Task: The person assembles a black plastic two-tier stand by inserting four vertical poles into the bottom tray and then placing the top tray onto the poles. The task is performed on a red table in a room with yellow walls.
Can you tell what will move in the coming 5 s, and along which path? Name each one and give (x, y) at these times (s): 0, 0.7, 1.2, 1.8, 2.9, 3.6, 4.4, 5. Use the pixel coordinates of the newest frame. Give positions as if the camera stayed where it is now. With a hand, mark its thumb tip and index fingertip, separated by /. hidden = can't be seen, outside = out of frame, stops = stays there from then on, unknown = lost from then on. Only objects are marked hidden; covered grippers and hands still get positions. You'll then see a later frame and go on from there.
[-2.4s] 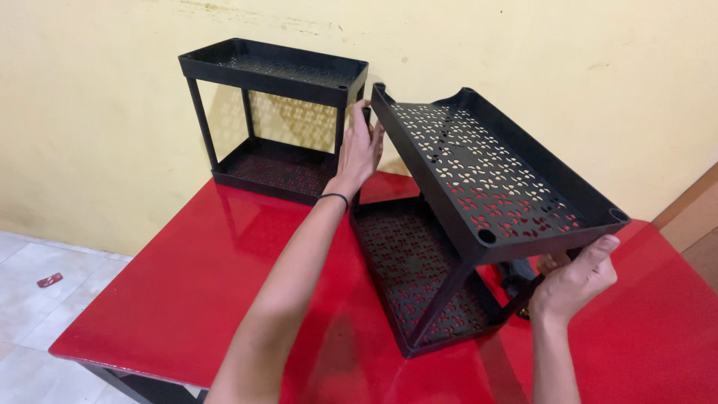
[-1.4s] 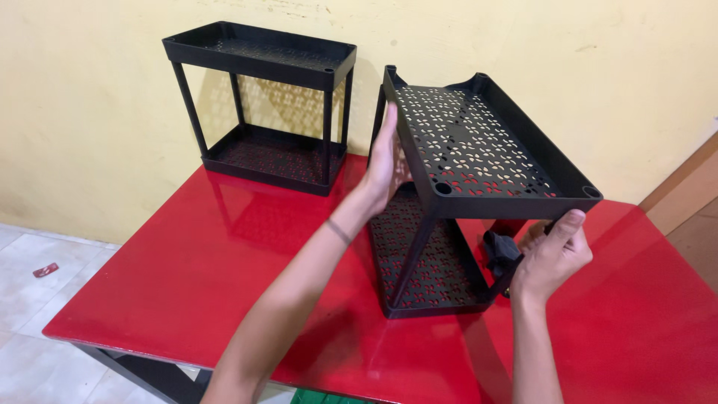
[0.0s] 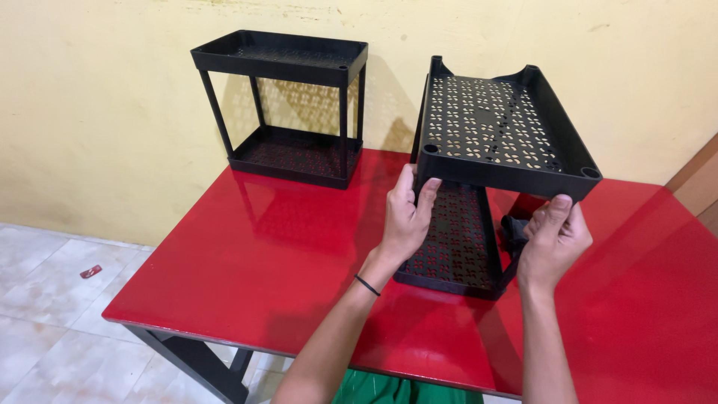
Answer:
black perforated tray with notched end: (499, 126) (498, 126) (504, 127) (503, 124) (493, 105) (488, 116) (492, 113) (481, 97)
black tray with four upright poles: (451, 236) (449, 237) (446, 236) (451, 234) (446, 227) (444, 229) (453, 234) (440, 218)
left hand: (437, 178)/(432, 177) (442, 177)/(433, 184) (441, 172)/(438, 188) (439, 177)/(436, 169) (428, 115)/(449, 122) (402, 142)/(395, 123) (518, 192)/(553, 152) (475, 169)/(511, 129)
right hand: (566, 198)/(545, 221) (569, 196)/(537, 208) (569, 197)/(537, 208) (564, 196)/(553, 203) (548, 193)/(537, 188) (553, 191)/(541, 191) (548, 188)/(537, 189) (528, 169)/(517, 176)

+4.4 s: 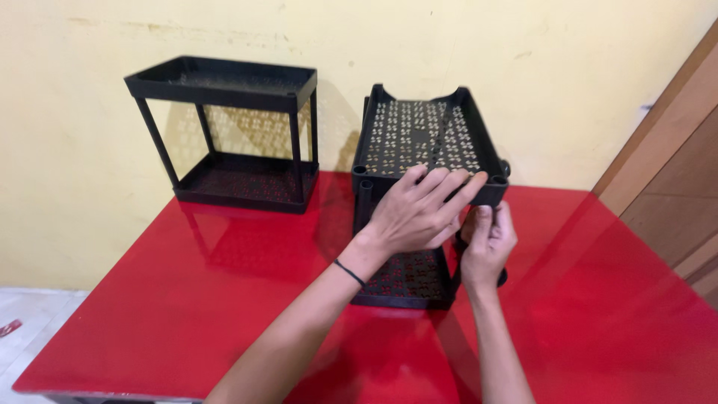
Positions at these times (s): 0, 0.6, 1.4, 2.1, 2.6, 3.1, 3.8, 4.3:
black perforated tray with notched end: (424, 140) (414, 126) (414, 127) (415, 126) (415, 126) (421, 124) (467, 119) (478, 165)
black tray with four upright poles: (404, 256) (389, 241) (392, 240) (392, 239) (394, 239) (392, 236) (394, 236) (392, 246)
left hand: (456, 212)/(480, 173) (417, 192)/(443, 154) (431, 186)/(445, 150) (447, 183)/(478, 155) (452, 182)/(480, 154) (460, 182)/(482, 155) (458, 184)/(467, 169) (401, 250)/(398, 247)
right hand: (484, 205)/(475, 207) (464, 189)/(456, 196) (466, 187)/(455, 194) (467, 188)/(455, 191) (466, 186)/(455, 186) (466, 187)/(451, 184) (456, 184)/(458, 172) (439, 206)/(445, 196)

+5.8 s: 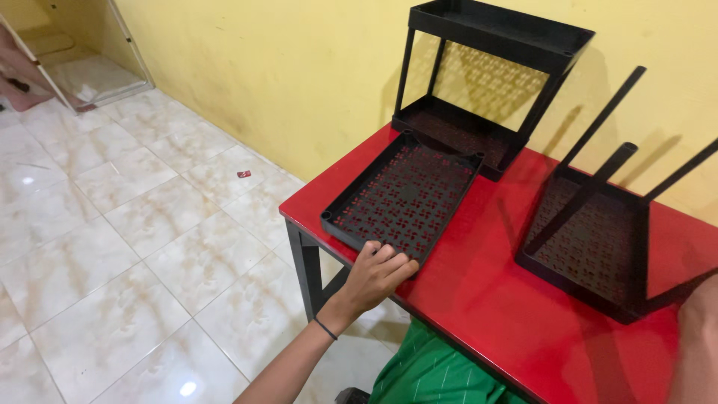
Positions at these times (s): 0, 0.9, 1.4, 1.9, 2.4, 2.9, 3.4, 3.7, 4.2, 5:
black perforated tray with notched end: (406, 196) (403, 208) (398, 206) (388, 200) (395, 184) (404, 189) stops
black tray with four upright poles: (589, 241) (606, 244) (606, 244) (606, 244) (606, 244) (606, 244) (623, 252) (633, 271) (624, 335) (570, 321)
left hand: (406, 270)/(414, 263) (396, 298)/(402, 258) (385, 266)/(366, 238) (394, 277)/(370, 249) (391, 251)/(365, 226) (498, 282)/(488, 234) (580, 311)/(596, 244) (585, 286)/(594, 219) (582, 230)/(562, 182) (500, 271)/(505, 289)
right hand: (701, 255)/(699, 257) (422, 239)/(423, 221) (434, 239)/(431, 227) (431, 249)/(429, 227) (428, 254)/(426, 223) (603, 270)/(621, 255) (613, 240)/(634, 217) (647, 287)/(657, 268) outside outside

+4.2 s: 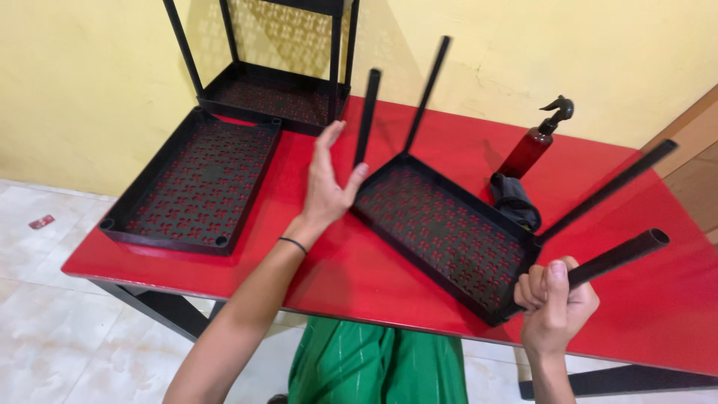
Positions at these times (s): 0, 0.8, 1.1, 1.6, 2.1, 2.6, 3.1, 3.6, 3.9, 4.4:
black tray with four upright poles: (440, 233) (403, 240) (391, 217) (387, 214) stops
left hand: (361, 164)/(331, 124) (308, 229)/(323, 242) (300, 205)/(312, 205) (421, 375)/(390, 331) (501, 401)/(503, 328) (472, 279)/(465, 214) (474, 271)/(458, 212) (472, 269)/(457, 212) (474, 272)/(457, 211) (476, 274)/(457, 211)
right hand: (555, 262)/(551, 289) (545, 240)/(547, 270) (519, 208)/(518, 230) (505, 206)/(505, 227) (507, 206)/(505, 226) (505, 206)/(504, 227) (501, 205)/(500, 233) (496, 210)/(489, 239) (494, 209)/(493, 242) (492, 222)/(488, 239)

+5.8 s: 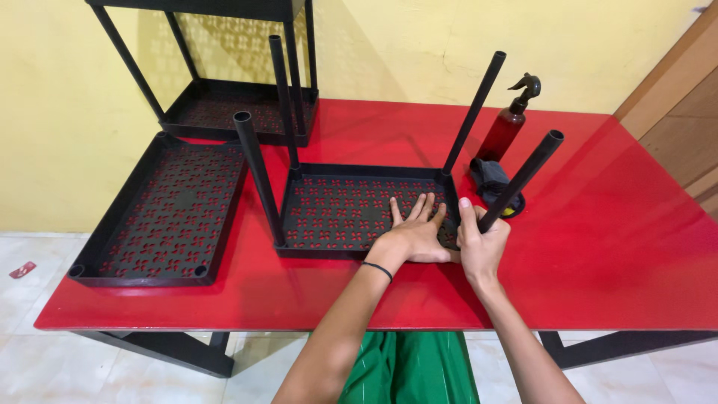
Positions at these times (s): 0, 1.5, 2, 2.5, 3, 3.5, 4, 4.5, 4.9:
right hand: (467, 202)/(467, 232) (463, 213)/(477, 236) (470, 201)/(472, 232) (464, 206)/(484, 233) (476, 202)/(475, 229) (465, 206)/(477, 235) (478, 208)/(477, 225) (475, 205)/(481, 232) (472, 205)/(486, 232)

